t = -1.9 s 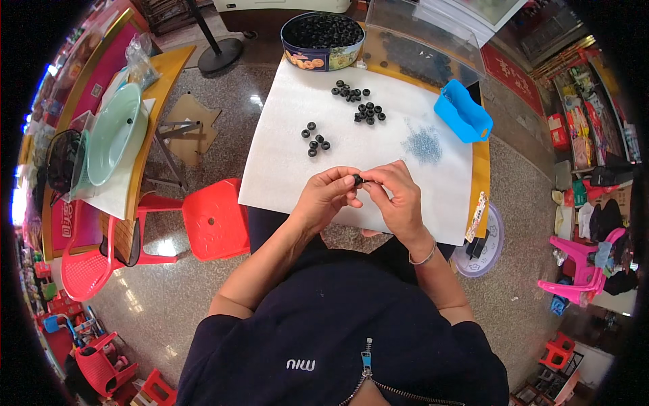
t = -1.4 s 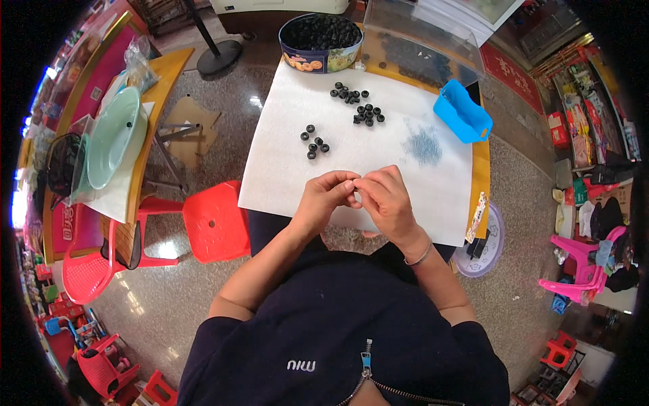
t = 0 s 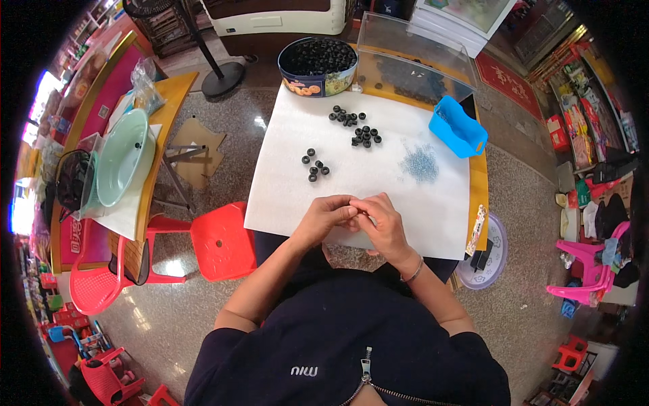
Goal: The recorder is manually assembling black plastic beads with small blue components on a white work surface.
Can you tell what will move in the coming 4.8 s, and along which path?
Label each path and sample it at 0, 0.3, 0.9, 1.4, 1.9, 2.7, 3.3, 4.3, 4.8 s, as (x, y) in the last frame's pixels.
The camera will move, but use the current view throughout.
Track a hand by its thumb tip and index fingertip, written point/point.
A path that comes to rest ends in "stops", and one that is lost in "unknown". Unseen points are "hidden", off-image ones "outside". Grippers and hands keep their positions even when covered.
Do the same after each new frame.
left hand: (354, 207)/(361, 204) (362, 206)/(368, 206) (354, 191)/(365, 195) (350, 195)/(361, 197) (340, 191)/(349, 184) (347, 196)/(356, 190) (349, 196)/(357, 189) (358, 200)/(364, 195) (359, 199)/(366, 199)
right hand: (361, 216)/(357, 203) (367, 197)/(353, 195) (359, 199)/(354, 190) (363, 203)/(360, 194) (370, 189)/(368, 182) (366, 196)/(364, 189) (366, 200)/(363, 191) (365, 207)/(360, 195) (368, 206)/(364, 194)

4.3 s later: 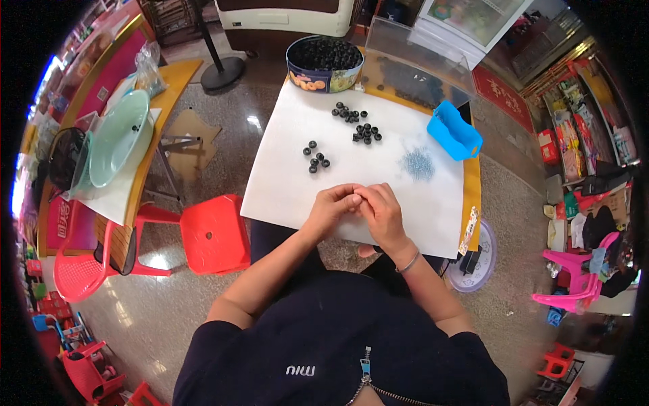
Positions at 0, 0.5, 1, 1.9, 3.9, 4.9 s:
right hand: (363, 200)/(360, 189) (367, 201)/(363, 188) (357, 192)/(355, 182) (358, 198)/(354, 185) (372, 202)/(370, 195) (370, 205)/(375, 201)

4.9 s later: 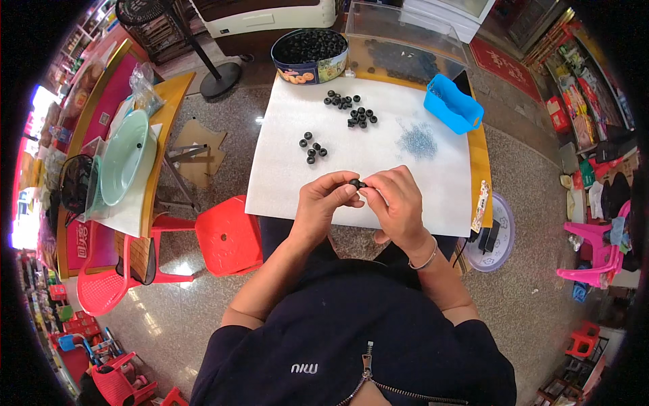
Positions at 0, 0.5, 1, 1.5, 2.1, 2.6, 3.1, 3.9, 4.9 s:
small black plastic plug: (362, 185) (362, 185) hidden hidden hidden hidden (367, 189) (378, 184) (366, 191)
left hand: (351, 187)/(355, 176) (354, 188)/(358, 178) (354, 189)/(362, 188) (357, 191)/(367, 192) (347, 181)/(360, 184) (352, 189)/(366, 186) (355, 192)/(364, 185) (349, 189)/(360, 182) (348, 192)/(358, 184)
right hand: (367, 188)/(371, 183) (365, 191)/(369, 184) (362, 200)/(364, 190) (358, 185)/(349, 180) (357, 188)/(351, 175) (366, 196)/(361, 185) (371, 194)/(364, 183) (382, 189)/(378, 177) (375, 193)/(369, 184)

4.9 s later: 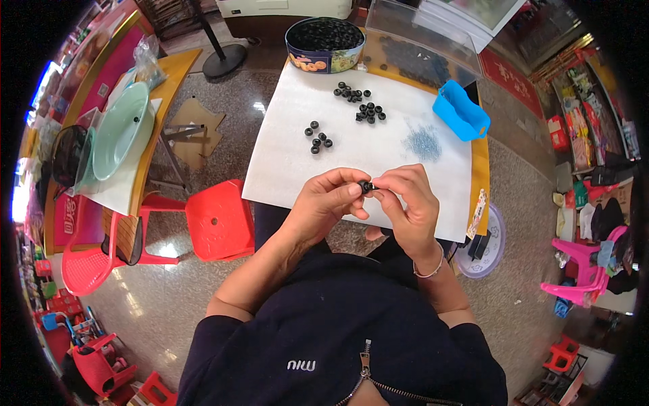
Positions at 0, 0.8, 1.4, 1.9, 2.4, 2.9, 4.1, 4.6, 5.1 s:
black plastic bead: (364, 187) (363, 189) (359, 186) hidden hidden hidden (361, 178) (439, 35) hidden
left hand: (355, 186)/(365, 180) (358, 187)/(366, 182) (365, 191)/(370, 185) (365, 197)/(372, 191) (370, 190)/(373, 188) (361, 174)/(373, 178) (355, 168)/(368, 175) (340, 154)/(347, 160) (330, 149)/(338, 159)
right hand: (383, 190)/(379, 181) (374, 193)/(372, 184) (366, 195)/(367, 189) (364, 201)/(366, 192) (376, 173)/(356, 175) (367, 171)/(356, 167) (365, 181)/(362, 170) (435, 39)/(436, 33) (384, 121)/(383, 115)

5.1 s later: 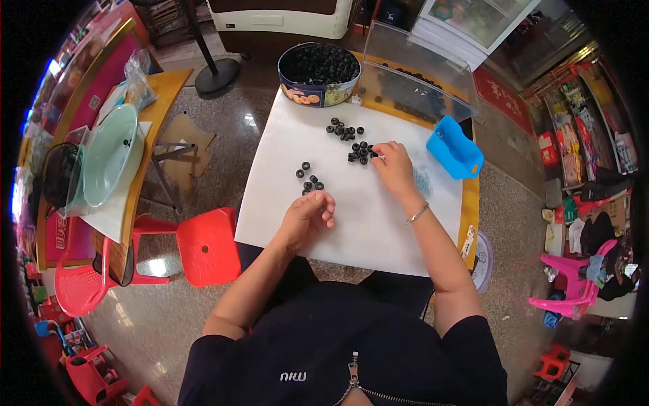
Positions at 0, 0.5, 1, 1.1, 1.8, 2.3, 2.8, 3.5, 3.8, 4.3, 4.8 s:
black plastic bead: (373, 153) (338, 196) (325, 199) (327, 199) (329, 197) stops
right hand: (376, 158)/(376, 151) (344, 199)/(345, 191) (355, 205)/(356, 196) (385, 202)/(386, 196) (359, 200)/(359, 197) (342, 202)/(342, 199) (354, 155)/(355, 151) (352, 165)/(347, 154) (326, 131)/(319, 123) (322, 157)/(315, 154) (357, 181)/(357, 175)

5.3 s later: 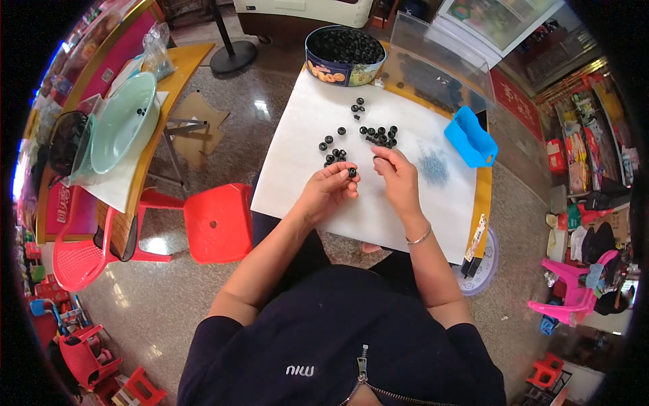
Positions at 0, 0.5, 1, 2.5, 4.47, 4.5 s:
black plastic bead: (352, 173) (355, 173) (356, 177) hidden (370, 193) (371, 195)
small black plastic plug: (376, 158) (362, 172) (361, 177) hidden (382, 190) (383, 191)
left hand: (346, 170)/(355, 168) (348, 172)/(356, 168) (350, 173)/(358, 173) (361, 186)/(364, 177) (364, 188)/(372, 187) (365, 189)/(373, 188)
right hand: (377, 162)/(374, 156) (366, 176)/(364, 169) (369, 180)/(364, 171) (365, 189)/(366, 184) (382, 196)/(380, 188) (383, 198)/(381, 189)

